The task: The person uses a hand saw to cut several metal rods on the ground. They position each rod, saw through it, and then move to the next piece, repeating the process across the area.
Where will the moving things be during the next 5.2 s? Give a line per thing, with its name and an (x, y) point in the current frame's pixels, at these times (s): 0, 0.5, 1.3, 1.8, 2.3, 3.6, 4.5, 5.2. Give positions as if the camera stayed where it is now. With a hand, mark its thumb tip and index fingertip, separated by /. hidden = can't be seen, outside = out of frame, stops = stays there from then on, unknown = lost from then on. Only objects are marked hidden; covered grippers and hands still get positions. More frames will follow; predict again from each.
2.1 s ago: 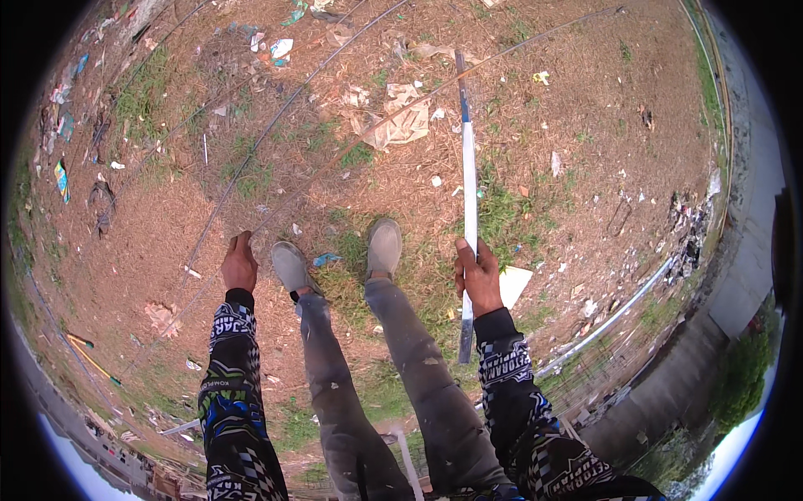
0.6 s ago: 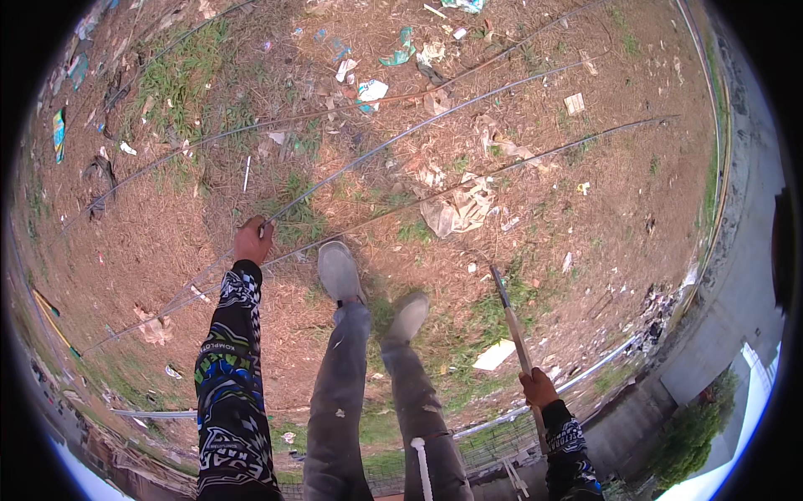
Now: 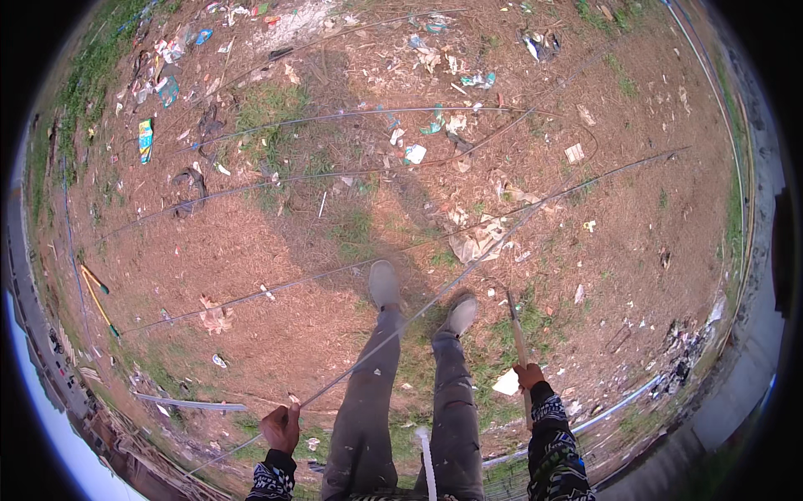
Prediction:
white and blue long metal hand tool: (519, 344) (513, 325) (528, 360) (546, 245) (708, 180) hidden (721, 404) (647, 352)
long grey steel rod: (389, 338) (375, 411) (309, 489) (292, 399) (624, 108) hidden hidden (436, 493)
left hand: (295, 405)/(287, 424) (284, 477)/(275, 490) outside (246, 465)/(213, 465) (665, 116)/(642, 113) unknown
right hand: (514, 364)/(518, 376) (504, 335)/(499, 341) (510, 388)/(514, 388) (525, 284)/(529, 283) (699, 185)/(696, 188) unknown

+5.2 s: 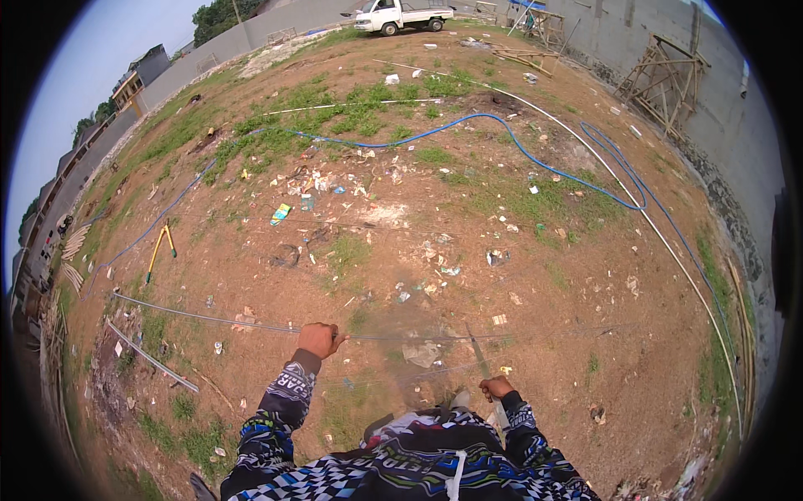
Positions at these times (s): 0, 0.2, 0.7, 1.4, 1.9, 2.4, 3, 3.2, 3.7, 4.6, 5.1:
white and blue long metal hand tool: (483, 367) (490, 394) hidden hidden hidden hidden hidden hidden (525, 361) (493, 348) (444, 226)
long grey steel rod: (333, 334) (332, 346) (322, 365) (318, 372) (294, 368) (289, 296) (311, 272) (309, 268) (313, 255) (306, 245) (331, 253)
left hand: (347, 339)/(332, 338) (348, 349)/(337, 349) (322, 361)/(319, 361) (312, 373)/(306, 372) (272, 362)/(284, 362) (283, 296)/(309, 300) (317, 281)/(357, 295) (319, 276)/(360, 292) (330, 264)/(370, 287) (336, 254)/(374, 276) (326, 259)/(375, 278)
right hand: (479, 385)/(481, 389) (489, 411)/(489, 416) unknown

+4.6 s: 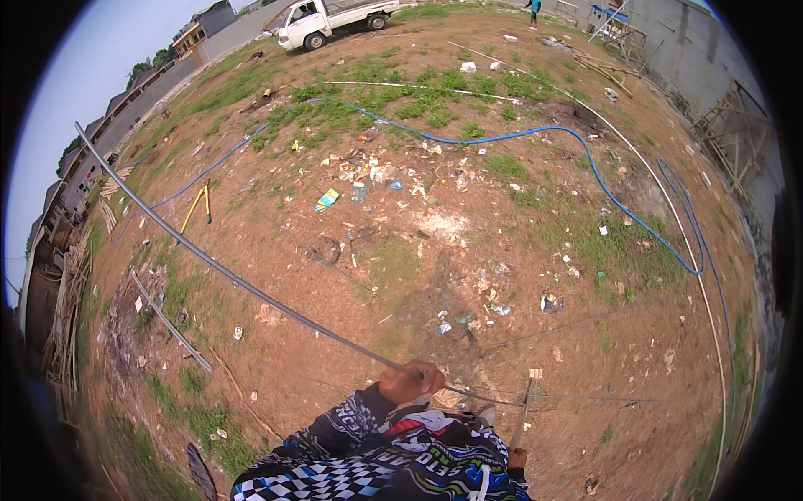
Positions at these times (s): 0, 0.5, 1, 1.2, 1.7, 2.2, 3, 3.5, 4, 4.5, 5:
white and blue long metal hand tool: (521, 423) (516, 313) (513, 366) (523, 382) (569, 325) (672, 330) (711, 352) (712, 355) (711, 380) (706, 387) (663, 420)
long grey steel rod: (339, 338) (371, 361) (387, 363) (412, 359) (640, 306) (671, 371) (700, 387) (702, 390) (697, 412) (679, 403) (556, 319)
left hand: (377, 366)/(420, 391) (363, 369)/(420, 397) (377, 372)/(434, 395) (401, 365)/(454, 390) (638, 335)/(641, 361) (639, 377)/(638, 367) (572, 383)/(560, 381) (539, 381)/(529, 381) (530, 393)/(518, 390) (549, 390)/(537, 392) (542, 389)/(531, 393)
right hand: (503, 449)/(509, 456) (522, 374)/(528, 372) (531, 408)/(541, 412) (540, 426)/(552, 423) (579, 384)/(591, 364) (661, 375)/(665, 376) (701, 386)/(702, 388) (705, 384)/(700, 390) (703, 408)/(699, 412) (694, 404)/(696, 407) (705, 392)/(701, 397)

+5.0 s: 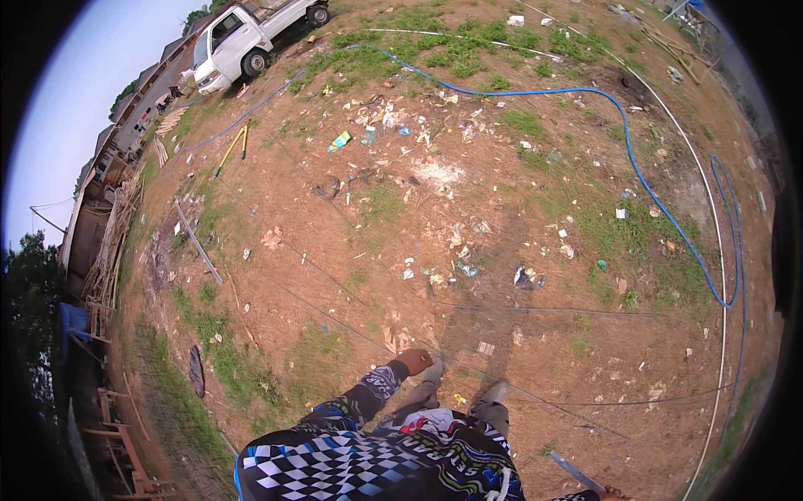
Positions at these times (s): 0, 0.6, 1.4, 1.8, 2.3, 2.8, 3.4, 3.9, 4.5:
white and blue long metal hand tool: (580, 476) (612, 399) (552, 413) (562, 434) (592, 372) (606, 318) (605, 296) (617, 322) (654, 353)
left hand: (435, 363)/(427, 363) (416, 365)/(411, 364) (418, 393)/(415, 388) (433, 390)/(430, 390) (434, 330)/(437, 335) (510, 392)/(505, 399) (551, 401)/(546, 407) (523, 448)/(523, 450) (510, 439)/(516, 447)
right hand: (641, 477)/(638, 478) (593, 408)/(587, 410) (547, 436)/(552, 442) (553, 449)/(550, 455) (584, 397)/(581, 400) (608, 333)/(611, 339) (619, 305)/(620, 305) (640, 332)/(642, 326) (673, 360)/(674, 352)

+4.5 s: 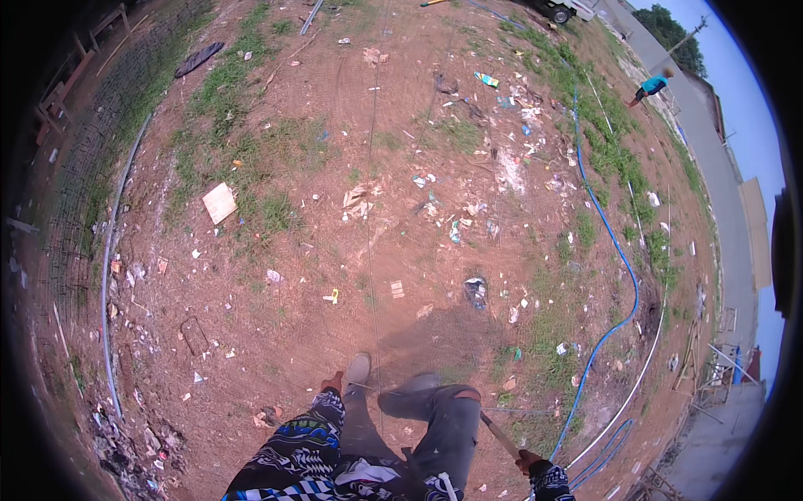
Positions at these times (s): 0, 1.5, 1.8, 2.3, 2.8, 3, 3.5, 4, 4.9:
white and blue long metal hand tool: (504, 441) (439, 444) (460, 367) (440, 278) (438, 363) (411, 409) (363, 435) (357, 438) (252, 401)
long rusty steel rod: (370, 294) (379, 335) (361, 313) (274, 233) (328, 295) (321, 306) (298, 385) (323, 380) (300, 368)
left hand: (336, 370)/(329, 383) (300, 256)/(337, 284) (283, 239)/(327, 280) (213, 144)/(242, 85) (295, 173)/(283, 136) (315, 270)/(306, 230) (306, 360)/(299, 332) (326, 385)/(323, 367) (305, 378)/(296, 372)
right hand: (512, 462)/(515, 458) (392, 457)/(400, 455) (398, 400)/(417, 391) (372, 357)/(377, 366) (340, 404)/(349, 410) (336, 433)/(341, 436) (318, 456)/(318, 460) (324, 437)/(323, 443) (215, 406)/(213, 399)

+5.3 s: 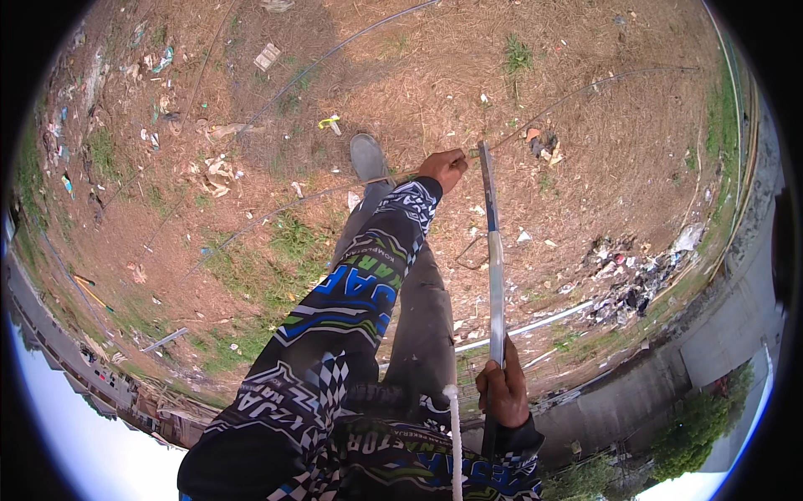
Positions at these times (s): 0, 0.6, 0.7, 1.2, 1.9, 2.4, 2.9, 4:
white and blue long metal hand tool: (496, 269) (481, 258) (484, 263) (468, 254) (465, 245) (459, 239) (443, 218) (420, 164)
long rusty steel rod: (452, 159) (425, 162) (422, 169) (417, 152) (404, 159) (422, 146) (415, 133) (393, 135)
left hand: (467, 160)/(460, 162) (443, 162)/(438, 159) (438, 169)/(432, 168) (433, 153)/(424, 153) (398, 194)/(391, 178) (427, 157)/(421, 138) (416, 141)/(408, 132) (377, 221)/(379, 236)
right hand: (492, 363)/(502, 332) (469, 335)/(478, 310) (471, 337)/(480, 313) (454, 309)/(474, 282) (451, 283)/(468, 264) (445, 283)/(462, 263) (427, 262)/(449, 238) (394, 187)/(422, 179)

